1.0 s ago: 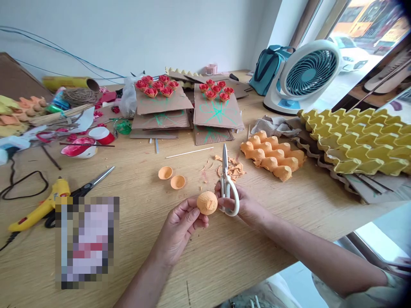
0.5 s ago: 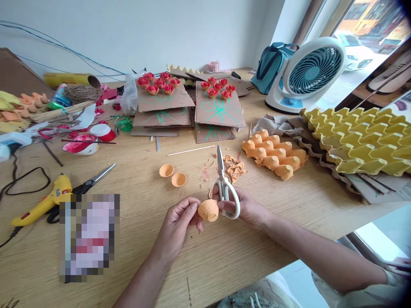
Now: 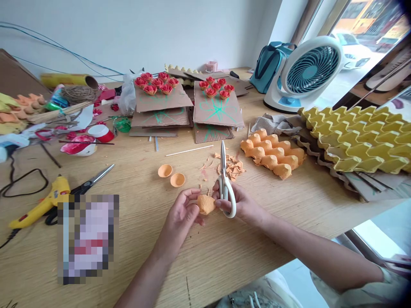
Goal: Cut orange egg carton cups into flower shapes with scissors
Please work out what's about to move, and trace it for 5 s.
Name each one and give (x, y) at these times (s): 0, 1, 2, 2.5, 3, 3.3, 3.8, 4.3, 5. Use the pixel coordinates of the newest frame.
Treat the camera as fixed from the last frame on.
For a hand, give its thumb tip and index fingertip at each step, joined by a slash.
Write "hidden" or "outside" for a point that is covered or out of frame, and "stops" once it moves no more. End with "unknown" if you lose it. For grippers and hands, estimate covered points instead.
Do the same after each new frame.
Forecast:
white-handled scissors: (225, 178) (212, 200) (213, 197) (221, 191) (227, 203) (254, 194) (219, 185) (218, 179) (215, 162)
orange egg carton cup: (205, 204) (193, 195) (194, 194) (193, 196) (175, 191) (173, 192) (181, 195) (188, 201) (193, 196)
left hand: (201, 204)/(201, 198) (191, 197)/(193, 185) (191, 200)/(190, 181) (190, 200)/(193, 183) (169, 194)/(177, 179) (166, 195)/(175, 179) (175, 200)/(183, 184) (181, 205)/(189, 189) (192, 200)/(194, 184)
right hand: (214, 205)/(215, 192) (212, 220)/(224, 212) (211, 213)/(224, 212) (216, 205)/(222, 209) (234, 210)/(242, 209) (253, 201)/(262, 205) (220, 191)/(230, 193) (214, 185)/(226, 192) (214, 177)/(222, 177)

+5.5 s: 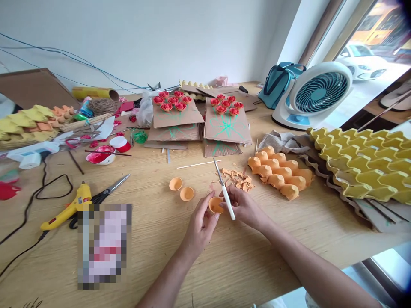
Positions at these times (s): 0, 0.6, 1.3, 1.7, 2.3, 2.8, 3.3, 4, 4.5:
white-handled scissors: (223, 187) (221, 194) (229, 187) (235, 184) (233, 186) (229, 189) (227, 192) stops
orange egg carton cup: (216, 205) (199, 200) (195, 206) (212, 206) (201, 206) (152, 191) (169, 190) (166, 195) hidden
left hand: (220, 213)/(216, 193) (198, 207)/(198, 189) (201, 212)/(200, 196) (213, 214)/(217, 203) (196, 206)/(199, 195) (152, 195)/(150, 186) (173, 198)/(164, 183) (172, 200)/(165, 187) (190, 198)/(193, 200)
right hand: (216, 206)/(221, 200) (219, 209)/(219, 208) (225, 202)/(225, 202) (229, 196)/(232, 198) (227, 197)/(229, 199) (225, 201)/(228, 205) (222, 203)/(225, 206) stops

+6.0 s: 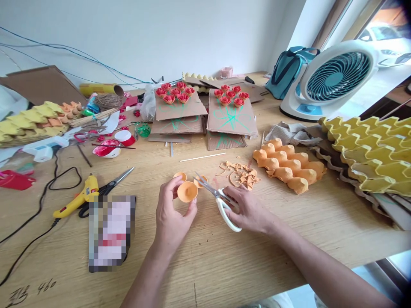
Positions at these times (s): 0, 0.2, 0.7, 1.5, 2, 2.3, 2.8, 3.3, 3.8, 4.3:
white-handled scissors: (218, 195) (216, 197) (216, 197) (220, 193) (226, 189) (228, 186) (225, 187) (225, 188) (225, 184) (222, 184)
orange egg carton cup: (187, 192) (191, 193) (195, 197) (192, 193) (183, 193) (187, 196) (199, 207) (203, 206) (204, 204) (213, 209)
left hand: (192, 198)/(182, 177) (196, 201)/(183, 179) (198, 203)/(186, 182) (196, 201)/(184, 180) (187, 199)/(181, 182) (189, 201)/(186, 183) (199, 212)/(201, 202) (206, 209)/(202, 200) (196, 193)/(210, 197) (209, 207)/(218, 199)
right hand: (221, 209)/(229, 208) (220, 212)/(229, 209) (218, 213)/(228, 210) (221, 204)/(233, 207) (223, 199)/(229, 203) (224, 198)/(228, 200) (221, 200)/(227, 203) (221, 200)/(227, 204) (220, 204)/(225, 201) (218, 204)/(221, 199)

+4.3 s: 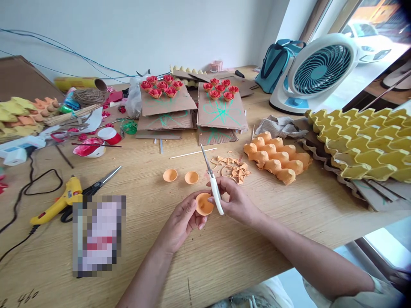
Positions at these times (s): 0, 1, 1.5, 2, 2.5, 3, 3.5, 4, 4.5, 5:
white-handled scissors: (213, 179) (219, 177) (215, 181) (214, 180) (214, 181) (214, 181) (204, 193) stops
orange egg carton cup: (204, 204) (200, 198) (190, 196) (180, 191) (180, 192) (179, 192) (178, 192) (184, 197) stops
left hand: (199, 202)/(209, 194) (206, 208)/(202, 187) (197, 203)/(191, 185) (185, 197)/(179, 184) (170, 192)/(166, 183) (180, 195)/(170, 182) (185, 197)/(175, 182) (191, 201)/(179, 189) (192, 203)/(181, 191) (190, 203)/(177, 188)
right hand: (209, 199)/(212, 194) (212, 194)/(216, 189) (211, 196)/(219, 197) (213, 195)/(218, 198) (213, 195)/(218, 198) (214, 195)/(220, 198) (209, 206)/(216, 202) (208, 208)/(213, 202) (208, 208)/(217, 204) (210, 209)/(221, 207)

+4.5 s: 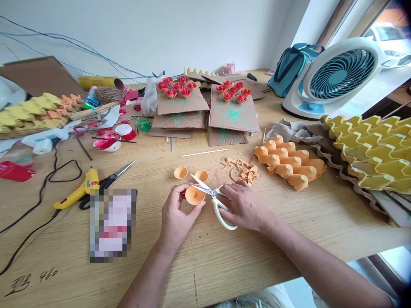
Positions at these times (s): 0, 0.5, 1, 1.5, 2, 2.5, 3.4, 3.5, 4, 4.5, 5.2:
white-handled scissors: (214, 194) (215, 194) (215, 195) (215, 194) (215, 196) (218, 192) (216, 198) (216, 198) (218, 196) (218, 195) (230, 178)
left hand: (202, 201)/(191, 188) (200, 201)/(188, 184) (195, 197)/(188, 184) (200, 201)/(192, 187) (196, 204)/(192, 187) (188, 198)/(193, 185) (191, 203)/(194, 189) (189, 203)/(193, 189) (185, 201)/(191, 188) (185, 197)/(190, 182) (201, 203)/(199, 188)
right hand: (217, 207)/(225, 204) (218, 208)/(229, 207) (219, 206)/(229, 209) (220, 206)/(228, 205) (220, 209)/(230, 209) (222, 205)/(230, 206) (220, 212)/(231, 211) (220, 212)/(231, 212) (223, 207)/(232, 210) (221, 206)/(231, 208) (237, 177)/(229, 196)

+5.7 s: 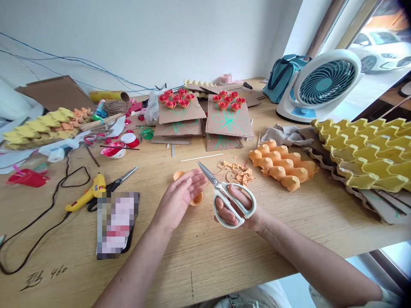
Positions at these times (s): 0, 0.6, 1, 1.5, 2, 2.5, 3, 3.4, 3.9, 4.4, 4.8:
white-handled scissors: (218, 187) (241, 167) (249, 164) (238, 173) (250, 173) (257, 164) (247, 168) (243, 170) (222, 187) (222, 184) (217, 192)
left hand: (193, 180)/(199, 173) (231, 166)/(234, 161) (182, 180)/(181, 183) (214, 248)/(190, 221) (228, 258)/(218, 225) (203, 202)/(193, 185) (207, 199)/(204, 184) (207, 205)/(204, 188) (204, 204)/(201, 190) (194, 203)/(199, 190) (204, 205)/(199, 193)
right hand: (230, 184)/(219, 207) (250, 166)/(236, 181) (252, 167)/(239, 178) (238, 182)/(227, 189) (247, 187)/(237, 192) (254, 172)/(243, 176) (243, 176)/(237, 183) (239, 180)/(234, 186) (219, 196)/(223, 203) (224, 190)/(220, 205) (214, 204)/(221, 207)

